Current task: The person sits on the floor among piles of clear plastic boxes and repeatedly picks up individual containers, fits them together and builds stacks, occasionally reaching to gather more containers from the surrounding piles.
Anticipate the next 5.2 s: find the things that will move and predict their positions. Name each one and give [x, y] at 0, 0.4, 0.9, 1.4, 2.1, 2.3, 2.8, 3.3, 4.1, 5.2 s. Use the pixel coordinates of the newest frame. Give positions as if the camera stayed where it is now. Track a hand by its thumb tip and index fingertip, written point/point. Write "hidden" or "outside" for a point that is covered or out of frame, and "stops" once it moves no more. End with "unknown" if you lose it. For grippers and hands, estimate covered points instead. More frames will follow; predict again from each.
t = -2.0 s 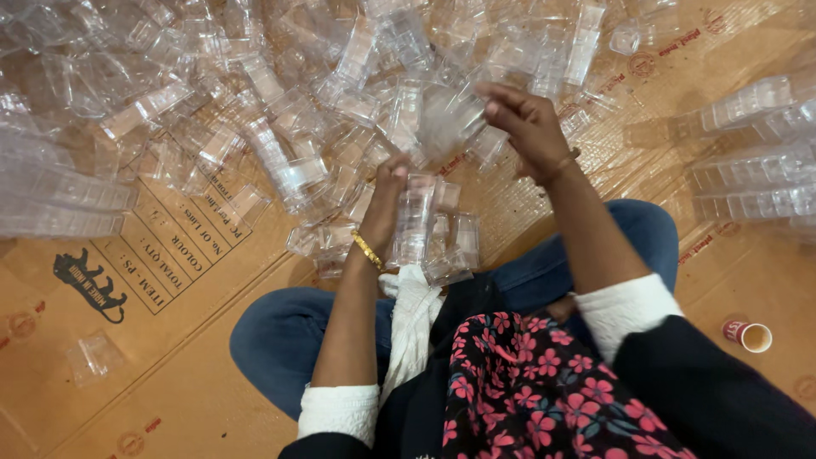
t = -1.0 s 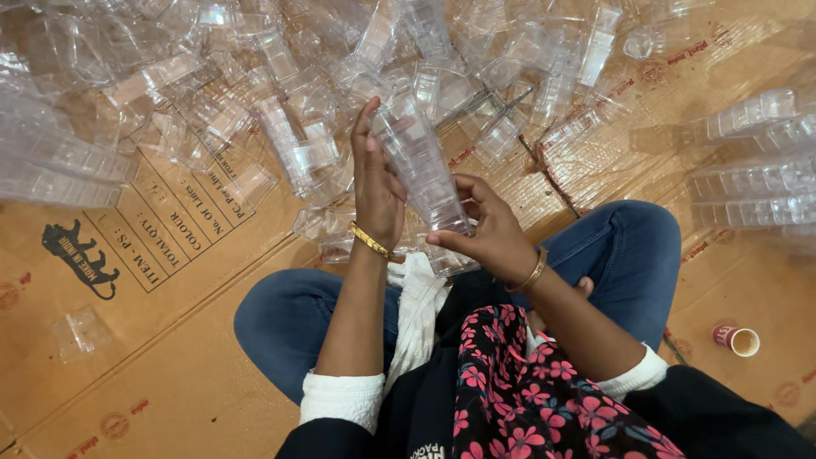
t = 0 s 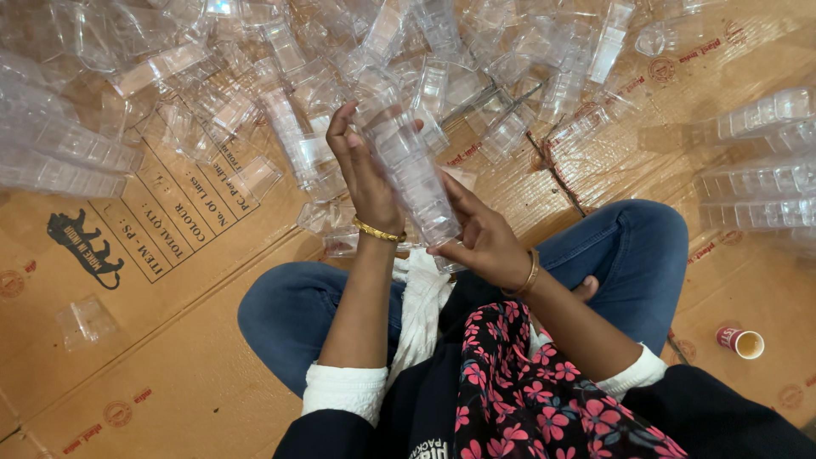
stack of clear plastic boxes: [411, 170] [415, 158] [425, 156] [423, 154] [422, 151] [423, 155] [421, 150] [404, 167] [415, 175] [480, 198]
left hand: [347, 135]/[353, 103] [373, 133]/[359, 91] [366, 130]/[357, 85] [393, 138]/[364, 80] [380, 129]/[361, 80] [381, 131]/[364, 78] [377, 127]/[367, 84] [362, 132]/[386, 98] [364, 132]/[381, 106] [442, 153]/[454, 131]
right hand: [433, 255]/[440, 171] [443, 241]/[458, 164] [453, 230]/[465, 176] [456, 225]/[467, 177] [476, 213]/[459, 192] [474, 210]/[475, 191] [470, 208]/[472, 193] [459, 237]/[462, 203] [451, 223]/[463, 173] [489, 227]/[517, 127]

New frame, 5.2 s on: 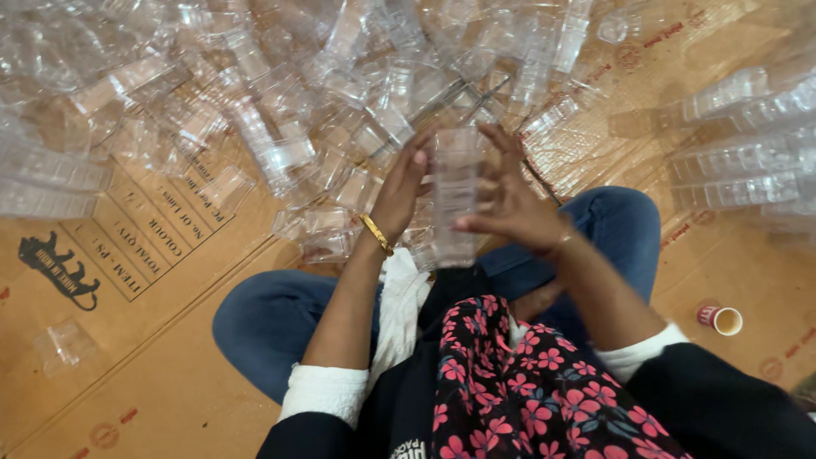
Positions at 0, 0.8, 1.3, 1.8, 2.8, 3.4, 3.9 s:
stack of clear plastic boxes: hidden hidden [429, 190] [435, 188] [393, 193] [385, 198] [401, 162]
left hand: [414, 152]/[426, 129] [386, 157]/[399, 145] [442, 202]/[427, 151] [443, 207]/[417, 149] [380, 154]/[372, 150] [374, 156]/[376, 147] [381, 128]/[372, 85]
right hand: [465, 224]/[487, 122] [560, 143]/[568, 117] [457, 152]/[461, 143] [466, 156]/[457, 165] [308, 282]/[288, 256] [452, 125]/[463, 78] [452, 122]/[450, 95]

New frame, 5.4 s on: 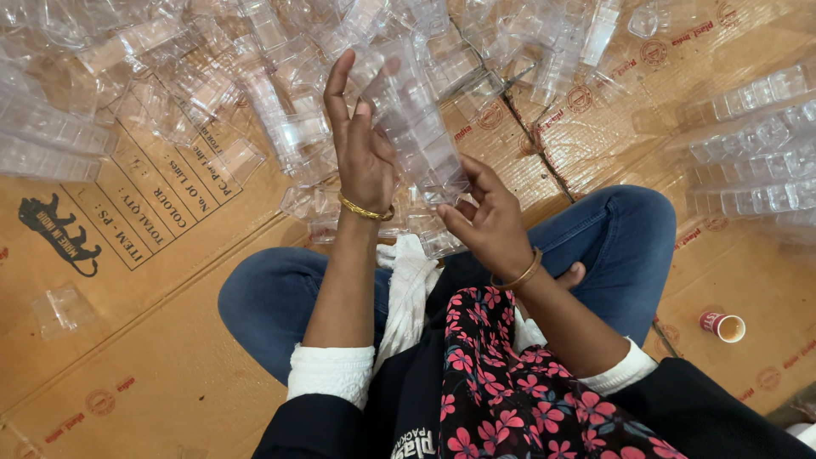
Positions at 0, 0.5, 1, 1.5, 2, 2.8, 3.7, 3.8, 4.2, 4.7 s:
stack of clear plastic boxes: [414, 128] [419, 126] [430, 124] [430, 122] [430, 133] [429, 158] [614, 228] [719, 220] [759, 203] [761, 168]
left hand: [366, 104]/[349, 54] [378, 101]/[356, 53] [368, 99]/[355, 58] [382, 105]/[357, 50] [377, 106]/[376, 54] [383, 111]/[421, 77] [434, 159]/[457, 140] [415, 151]/[433, 135] [388, 146]/[399, 137] [389, 147]/[394, 130]
right hand: [440, 210]/[457, 154] [434, 209]/[472, 162] [442, 207]/[488, 160] [444, 208]/[477, 175] [449, 206]/[441, 194] [486, 183]/[498, 154] [508, 218]/[528, 178] [579, 210]/[614, 184] [658, 192]/[713, 199] [644, 179]/[663, 174]

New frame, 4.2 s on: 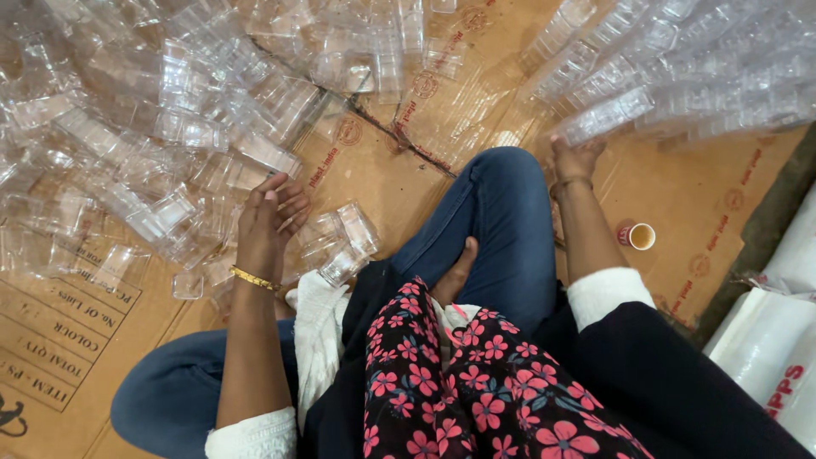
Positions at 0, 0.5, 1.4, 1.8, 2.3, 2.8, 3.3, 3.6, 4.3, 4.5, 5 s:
stack of clear plastic boxes: [604, 117] [584, 88] [584, 88] [584, 88] [584, 88] [584, 88] hidden hidden hidden hidden hidden
stack of clear plastic boxes: hidden hidden hidden [347, 223] [321, 208] [316, 205] [325, 202] [325, 200] [294, 190] [298, 187] [284, 203]
clear plastic box: hidden hidden hidden hidden hidden hidden [506, 93] [424, 124] outside stops
left hand: [271, 191]/[282, 178] [271, 193]/[273, 174] [273, 192]/[272, 173] [363, 241]/[339, 184] [343, 225]/[310, 176] [340, 226]/[306, 178] [348, 228]/[314, 179] [355, 225]/[320, 179] [268, 169]/[257, 166] [242, 178]/[289, 159] [217, 189]/[271, 161]
right hand: [551, 132]/[601, 119] [532, 126]/[549, 114] [355, 179]/[332, 163] [363, 206]/[353, 196] [582, 79]/[602, 41] [592, 78]/[606, 37] [528, 115]/[592, 42] [456, 150]/[495, 91] outside [288, 187]/[282, 177] [342, 192]/[350, 148]

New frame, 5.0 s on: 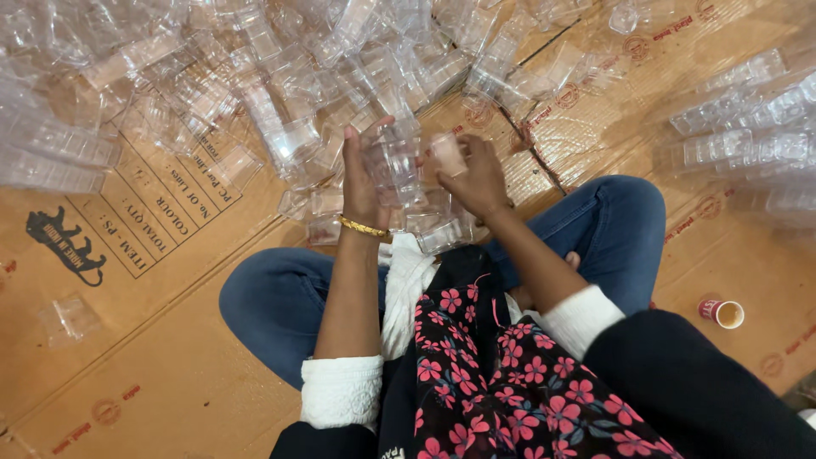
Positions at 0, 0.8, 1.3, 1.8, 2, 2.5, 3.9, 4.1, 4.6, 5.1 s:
stack of clear plastic boxes: [393, 163] [366, 158] [356, 159] [362, 157] [371, 151] [350, 159] [354, 169] [375, 173] [412, 183] [418, 166]
clear plastic box: [446, 156] [355, 280] [251, 424] stops
clear plastic box: hidden [409, 154] [410, 146] [420, 162] [451, 155] [697, 156] hidden hidden hidden hidden
clear plastic box: hidden hidden hidden hidden hidden hidden [477, 88] [443, 117] [504, 152] [433, 172]
left hand: [345, 129]/[394, 120] [322, 135]/[332, 126] [307, 134]/[314, 120] [324, 129]/[327, 117] [334, 121]/[336, 108] [311, 129]/[316, 114] [324, 132]/[332, 125] [362, 134]/[372, 122] [389, 128]/[426, 142] [372, 125]/[412, 113]
right hand: [436, 173]/[459, 134] [249, 411]/[213, 383] [401, 158]/[431, 131] [420, 137]/[427, 137] [469, 132]/[450, 137] [679, 175]/[710, 149] [470, 103]/[491, 54] [462, 140]/[455, 115] [525, 141]/[521, 136] [449, 166]/[424, 161]

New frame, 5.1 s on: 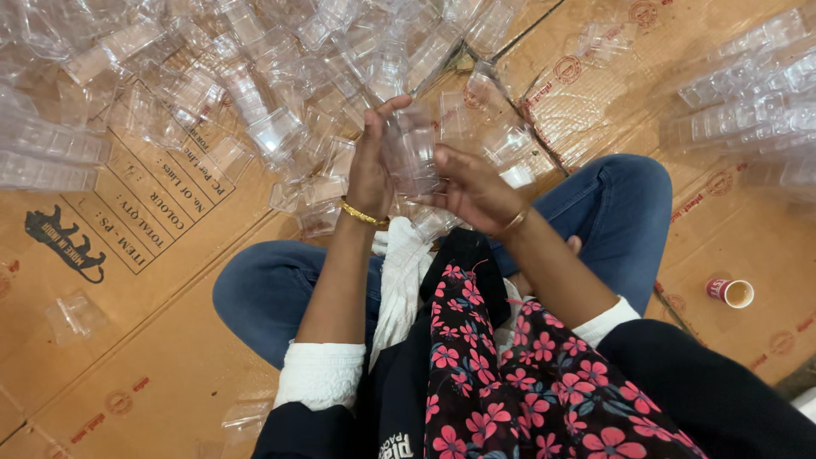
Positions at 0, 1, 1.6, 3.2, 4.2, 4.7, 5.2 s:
stack of clear plastic boxes: [412, 153] [383, 128] [393, 129] [339, 132] [431, 182] [416, 179] [427, 170]
clear plastic box: [427, 159] [456, 183] [448, 179] [424, 184] [452, 150] hidden hidden
clear plastic box: [455, 115] [455, 115] [455, 115] [455, 115] [455, 115] [452, 113] [445, 133]
left hand: [361, 113]/[404, 98] [377, 129]/[354, 65] [397, 128]/[365, 68] [340, 103]/[329, 84] [440, 170]/[434, 136] [410, 139]/[421, 127] [421, 138]/[433, 118]
right hand: [444, 153]/[419, 147] [468, 203]/[450, 159] [465, 204]/[447, 155] [427, 198]/[414, 174] [473, 140]/[461, 132] [464, 124]/[462, 111] [503, 99]/[519, 89]

